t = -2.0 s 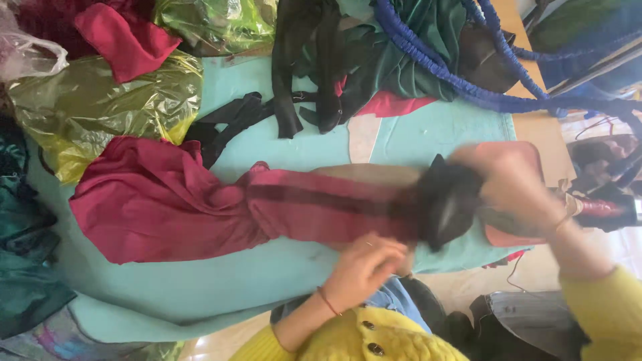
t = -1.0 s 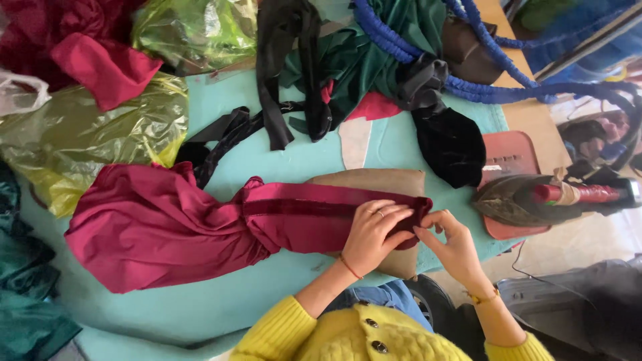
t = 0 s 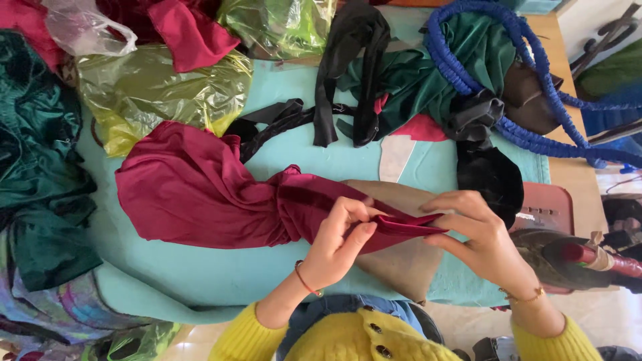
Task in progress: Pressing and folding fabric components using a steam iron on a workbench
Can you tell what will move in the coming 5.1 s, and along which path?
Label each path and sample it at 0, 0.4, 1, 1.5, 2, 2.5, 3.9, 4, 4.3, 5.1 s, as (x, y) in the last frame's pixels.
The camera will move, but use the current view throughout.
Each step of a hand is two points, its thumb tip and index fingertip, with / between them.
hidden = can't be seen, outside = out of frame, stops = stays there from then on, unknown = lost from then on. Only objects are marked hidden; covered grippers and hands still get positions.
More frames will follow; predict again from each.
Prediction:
burgundy satin garment: (241, 199) (227, 196) (238, 192) (238, 193) (225, 190) stops
wide black pressing cloth: (487, 165) (487, 165) (487, 165) (487, 165) (489, 158) (483, 257) (328, 251) (327, 249) (324, 252) (331, 235)
brown tailor's pressing pad: (396, 239) (396, 239) (393, 236) (390, 234) (413, 275) stops
left hand: (371, 224)/(365, 222) (340, 137)/(344, 130) (364, 238)/(371, 223) (383, 246)/(383, 212) (389, 243)/(393, 212) (448, 259)/(456, 239) (349, 236)/(344, 226) (345, 230)/(341, 229) (345, 243)/(340, 235) (367, 220)/(372, 192)
right hand: (426, 240)/(431, 231) (386, 141)/(381, 129) (419, 206)/(412, 198) (400, 253)/(399, 221) (486, 207)/(492, 201) (525, 260)/(480, 257) (394, 237)/(396, 221) (392, 234)/(394, 227) (402, 229)/(399, 229) (380, 205)/(396, 204)

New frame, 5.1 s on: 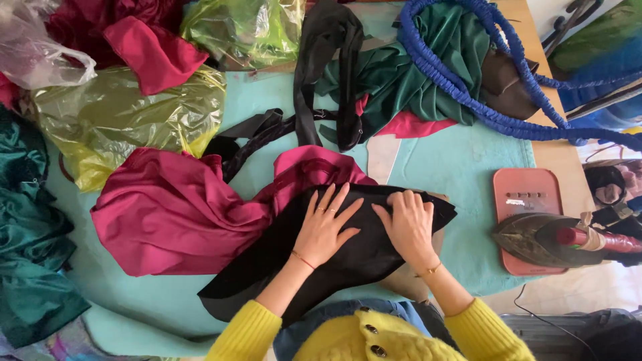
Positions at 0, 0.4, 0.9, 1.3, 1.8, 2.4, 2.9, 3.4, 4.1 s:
steam iron with red handle and blue hose: (560, 242) (560, 242) (560, 242) (566, 242) (434, 227) (410, 227) (402, 225) (411, 227) (447, 236)
left hand: (361, 229)/(363, 200) (367, 239)/(366, 209) (378, 243)/(367, 206) (376, 250)/(371, 213) (335, 233)/(325, 208) (325, 230)/(317, 210) (324, 228)/(318, 209) (321, 229)/(317, 213) (314, 217)/(303, 193)
right hand: (372, 211)/(388, 208) (368, 223)/(381, 206) (438, 244)/(456, 212) (567, 249)/(581, 239) (426, 219)/(431, 200) (390, 228)/(411, 210) (378, 223)/(403, 206) (390, 221)/(410, 206) (425, 234)/(448, 215)

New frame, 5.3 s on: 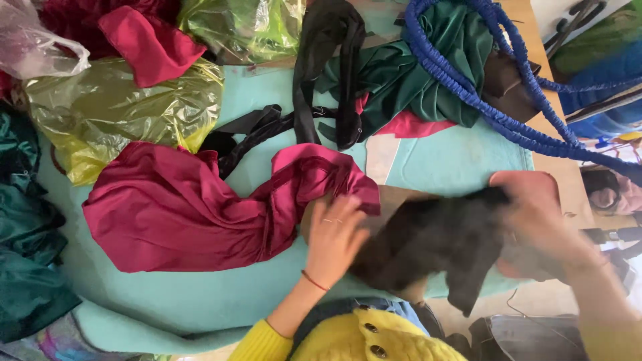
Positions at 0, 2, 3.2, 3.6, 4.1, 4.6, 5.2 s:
burgundy satin garment: (216, 213) (203, 251) (251, 223) (262, 221) (261, 215) (235, 225) (190, 162)
wide black pressing cloth: (436, 244) (461, 93) stops
left hand: (368, 233)/(364, 222) (237, 289)/(240, 281) (162, 175)/(121, 171) (274, 218)/(259, 204) (244, 208)/(240, 204) (242, 233)/(205, 176) (85, 121)/(99, 121)
right hand: (542, 206)/(542, 223) (403, 233)/(389, 216) (348, 164)/(349, 150) (317, 215)/(313, 202) (304, 207)/(300, 202) (308, 140)/(295, 139) (214, 49)/(200, 37)

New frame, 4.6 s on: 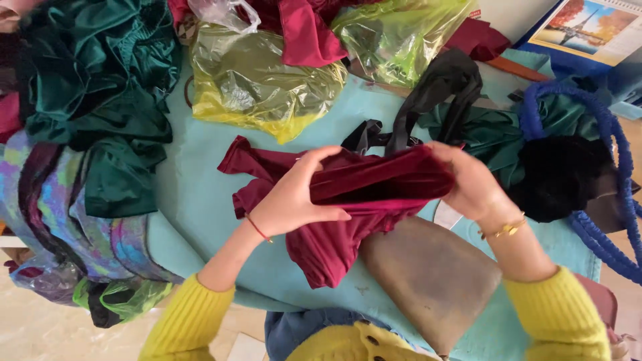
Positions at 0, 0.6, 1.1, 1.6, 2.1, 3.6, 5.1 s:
burgundy satin garment: (336, 201) (315, 137) (302, 127) (333, 178) (328, 174) (345, 172) (336, 181)
left hand: (346, 209)/(333, 150) (289, 71)/(298, 75) (330, 183)/(341, 172) (372, 260)/(373, 253) (357, 238)/(355, 228) (357, 219)/(346, 218) (353, 245)/(356, 235)
right hand: (428, 158)/(415, 152) (395, 57)/(389, 45) (425, 140)/(403, 128) (432, 223)/(421, 210) (439, 219)/(432, 208) (443, 228)/(451, 239) (441, 261)/(434, 245)

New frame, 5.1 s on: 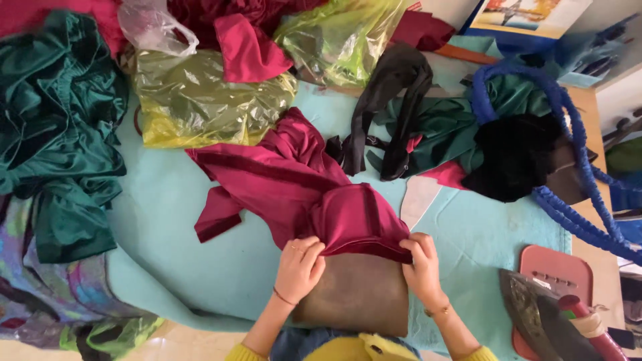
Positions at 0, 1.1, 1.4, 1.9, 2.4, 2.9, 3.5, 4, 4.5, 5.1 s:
burgundy satin garment: (296, 191) (321, 183) (317, 181) (314, 174) (315, 176) (303, 176) (348, 158) (321, 170) (322, 170) (331, 192)
brown tailor's pressing pad: (356, 273) (322, 248) (311, 242) (311, 242) (313, 240) (323, 262) (342, 269) stops
left hand: (320, 253)/(321, 243) (333, 203)/(321, 184) (370, 238)/(356, 230) (365, 216)/(352, 197) (341, 204)/(326, 189) (327, 235)/(300, 217) (362, 237)/(343, 216) (364, 182)/(361, 181) (350, 210)/(348, 194) (429, 312)/(422, 297)
right hand: (412, 256)/(402, 241) (360, 299)/(360, 285) (397, 230)/(404, 229) (406, 209)/(400, 207) (369, 254)/(384, 239) (410, 226)/(411, 217) (503, 122)/(490, 111) (403, 170)/(393, 171) (397, 207)/(392, 189) (423, 229)/(412, 214)

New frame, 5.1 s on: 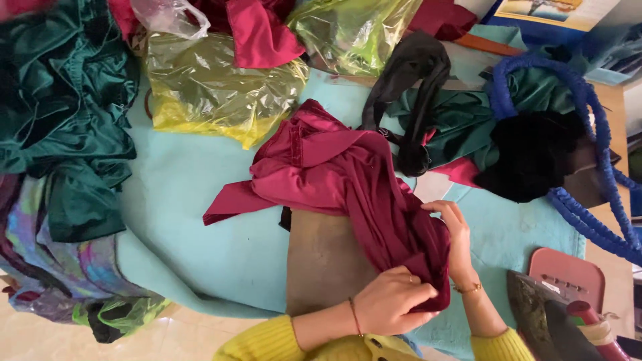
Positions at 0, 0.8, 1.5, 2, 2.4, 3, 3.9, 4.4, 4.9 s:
burgundy satin garment: (341, 186) (345, 177) (344, 169) (325, 155) (321, 162) (306, 144) (306, 157) stops
long black fabric strip: (406, 95) (406, 95) (406, 95) (406, 95) (406, 95) (404, 163) (412, 193) (470, 205) (501, 306)
left hand: (436, 312)/(430, 297) (370, 228)/(367, 234) (347, 195)/(346, 183) (287, 118)/(261, 100) (323, 175)/(282, 152) (295, 155)/(289, 134) (331, 188)/(325, 171) (289, 202)/(289, 194) (333, 295)/(335, 296)
right hand: (434, 227)/(423, 211) (422, 217)/(430, 202) (421, 199)/(419, 194) (496, 192)/(500, 189) (425, 179)/(431, 163) (429, 232)/(415, 232) (486, 206)/(478, 196) (561, 213)/(575, 190) (613, 338)/(597, 314)

